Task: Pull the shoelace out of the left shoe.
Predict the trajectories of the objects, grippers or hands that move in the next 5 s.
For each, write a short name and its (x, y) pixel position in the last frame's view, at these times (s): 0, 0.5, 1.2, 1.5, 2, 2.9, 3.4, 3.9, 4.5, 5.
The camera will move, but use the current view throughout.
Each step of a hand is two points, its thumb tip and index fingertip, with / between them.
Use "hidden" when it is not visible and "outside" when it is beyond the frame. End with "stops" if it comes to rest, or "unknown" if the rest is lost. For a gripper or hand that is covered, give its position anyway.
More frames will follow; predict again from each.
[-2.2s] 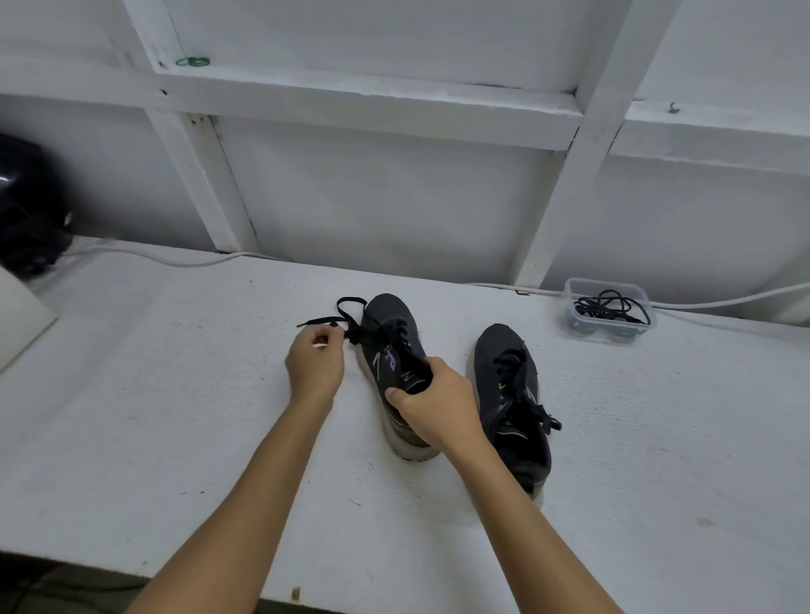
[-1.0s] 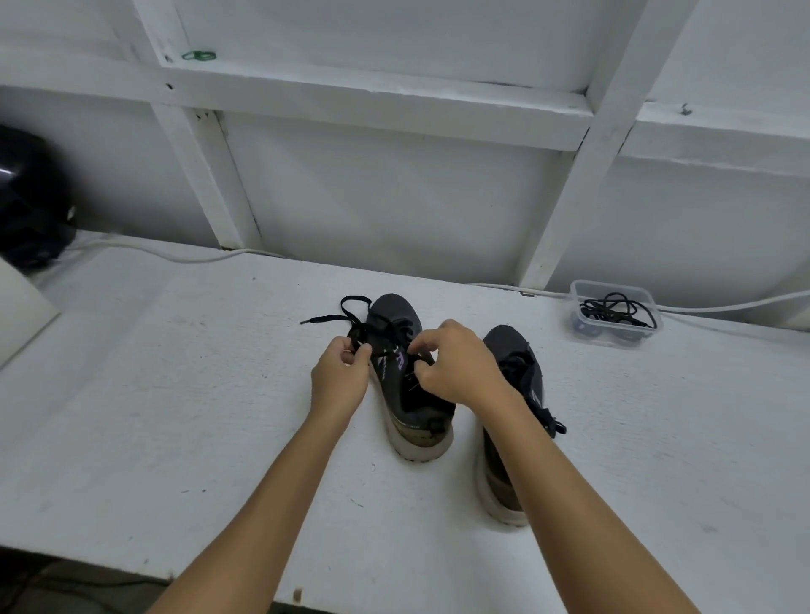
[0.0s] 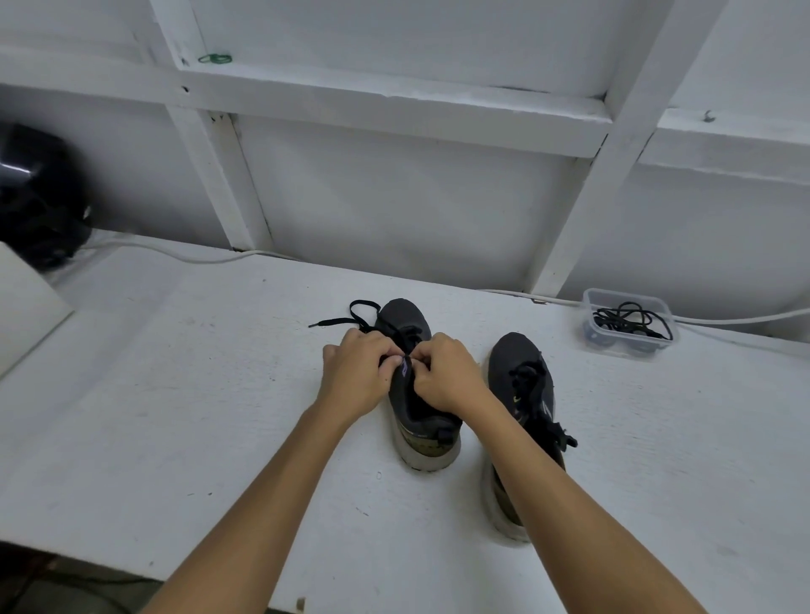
left hand: (395, 349)/(402, 351) (390, 354)/(394, 360) (385, 351)/(388, 357) (361, 355)/(374, 352) (427, 402)/(413, 367) (433, 391)/(418, 370) stops
right hand: (413, 361)/(408, 372) (412, 360)/(407, 366) (409, 360)/(409, 351) (431, 359)/(434, 366) (416, 373)/(418, 376) (419, 359)/(422, 364) (417, 359)/(423, 364) (418, 353)/(431, 377) (431, 335)/(439, 357) (442, 332)/(447, 348)

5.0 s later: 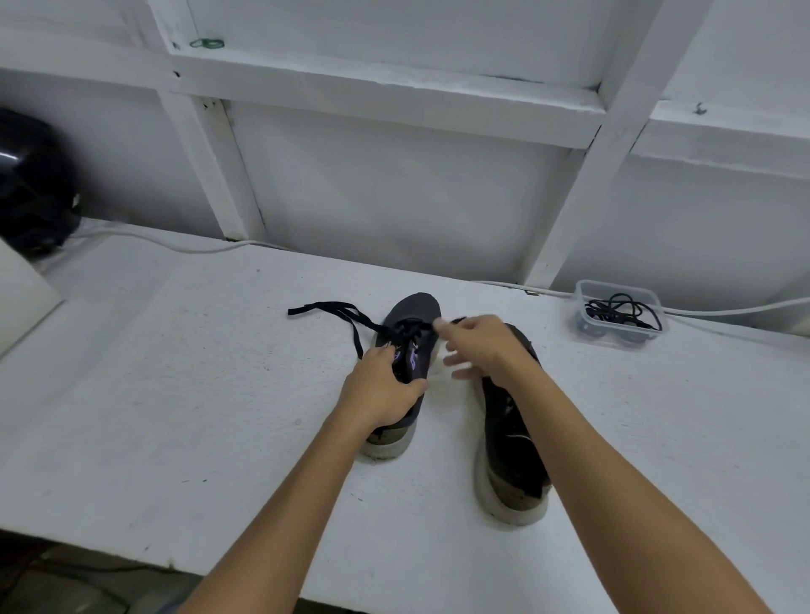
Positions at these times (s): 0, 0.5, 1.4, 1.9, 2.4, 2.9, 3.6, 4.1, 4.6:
black flat shoelace: (376, 327) (381, 327) (384, 327) (390, 331) (395, 331) (401, 332) stops
left hand: (425, 379)/(406, 357) (427, 380)/(404, 358) (425, 380)/(407, 359) (424, 377)/(404, 356) (425, 377)/(404, 357) (417, 351)/(410, 336) (408, 350)/(412, 354) (405, 342)/(407, 347) (403, 346)/(408, 350)
right hand: (437, 321)/(441, 337) (445, 324)/(449, 337) (411, 340)/(419, 354) (420, 332)/(427, 354) (424, 331)/(427, 349) (428, 341)/(427, 351) (430, 347)/(431, 356) (420, 347)/(425, 358) (417, 350)/(419, 357)

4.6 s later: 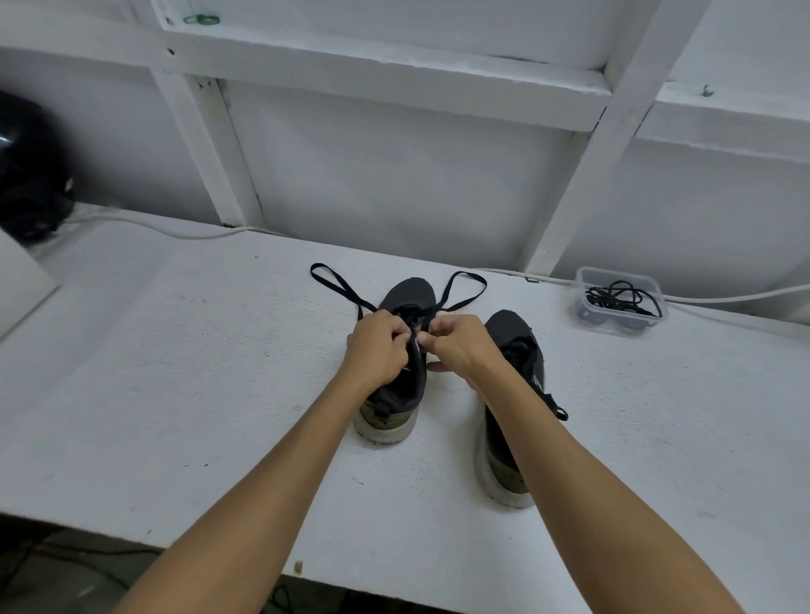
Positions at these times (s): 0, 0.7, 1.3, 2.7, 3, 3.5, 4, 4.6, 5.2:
black flat shoelace: (406, 313) (404, 314) (407, 314) (414, 309) (413, 308) (414, 308) (412, 310) (412, 307) (391, 305)
left hand: (404, 332)/(409, 336) (407, 332)/(411, 340) (407, 334)/(410, 339) (371, 340)/(376, 339) (397, 333)/(395, 326) (389, 312)/(394, 322) (392, 332)/(387, 329) (384, 310)/(389, 314) (352, 288)/(356, 291)
right hand: (417, 335)/(420, 342) (423, 339)/(424, 347) (419, 333)/(429, 347) (411, 341)/(406, 350) (436, 337)/(434, 358) (391, 365)/(404, 352) (396, 356)/(405, 332) stops

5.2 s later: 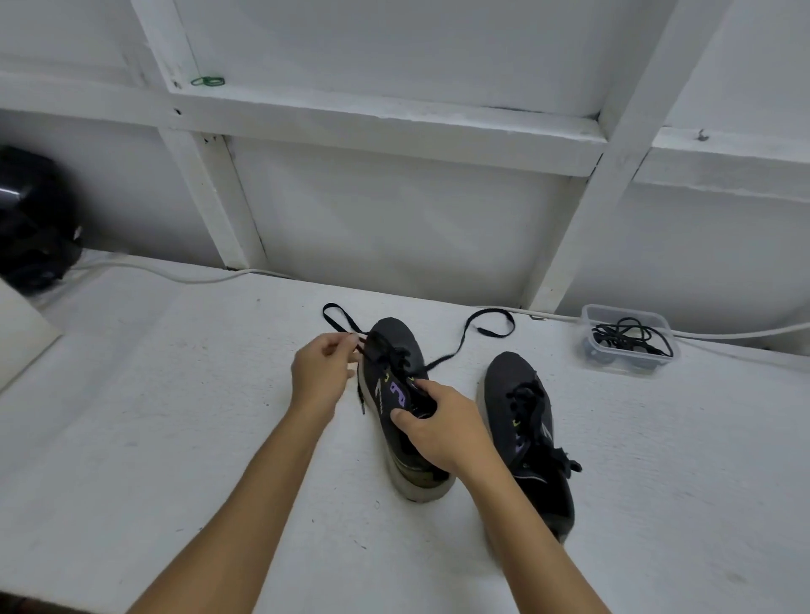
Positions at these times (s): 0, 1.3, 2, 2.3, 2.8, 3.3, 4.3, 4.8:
black flat shoelace: (392, 354) (391, 352) (381, 349) (364, 343) (360, 339) (363, 340) (358, 337) (356, 336)
left hand: (353, 335)/(357, 338) (362, 354)/(370, 376) (398, 375)/(396, 373) (316, 337)/(317, 340) (394, 363)/(391, 368) (388, 373)/(387, 386) (367, 357)/(369, 364) (377, 367)/(376, 374)
right hand: (398, 404)/(409, 377) (397, 405)/(403, 388) (397, 402)/(403, 394) (397, 403)/(405, 386) (397, 403)/(408, 382) (398, 403)/(403, 388) (410, 379)/(396, 372) (400, 375)/(399, 378)

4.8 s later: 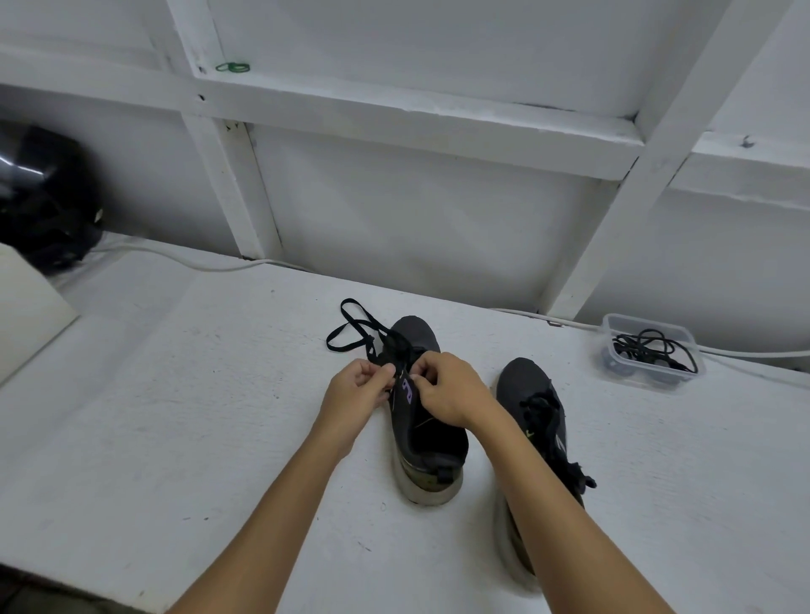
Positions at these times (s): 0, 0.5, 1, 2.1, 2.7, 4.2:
left hand: (389, 366)/(388, 374) (398, 377)/(398, 365) (402, 376)/(400, 363) (397, 370)/(405, 375) (377, 351)/(362, 360) (437, 403)/(428, 388)
right hand: (413, 376)/(412, 379) (411, 373)/(406, 378) (418, 381)/(406, 384) (415, 371)/(407, 381) (440, 365)/(435, 371) (430, 362)/(442, 365)

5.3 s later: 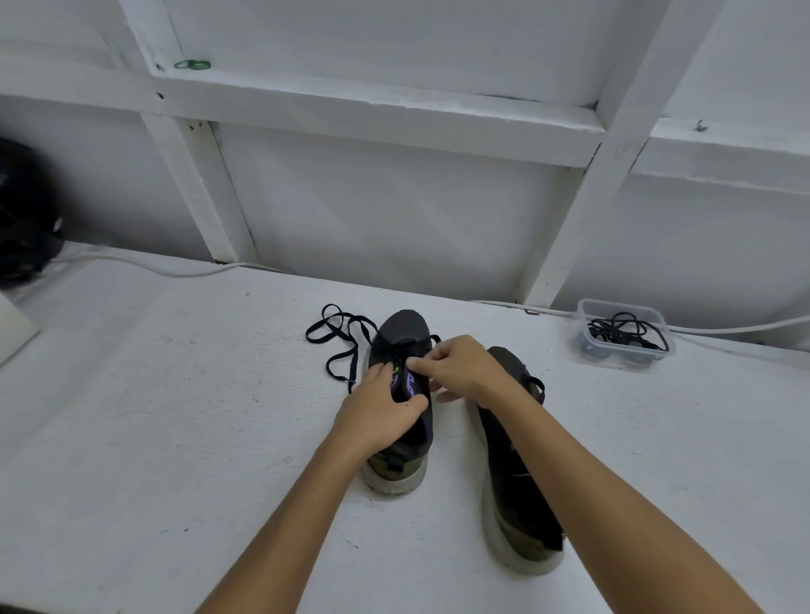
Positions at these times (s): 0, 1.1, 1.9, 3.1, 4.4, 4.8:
black flat shoelace: (358, 339) (370, 349) (377, 347) (394, 338) stops
left hand: (422, 395)/(409, 385) (423, 395)/(408, 381) (423, 395)/(407, 370) (407, 362)/(411, 368) (380, 372)/(381, 369) (393, 361)/(396, 360)
right hand: (411, 359)/(421, 373) (412, 357)/(425, 375) (438, 336)/(439, 352) (425, 361)/(422, 366) (415, 359)/(420, 371) (380, 394)/(399, 376)

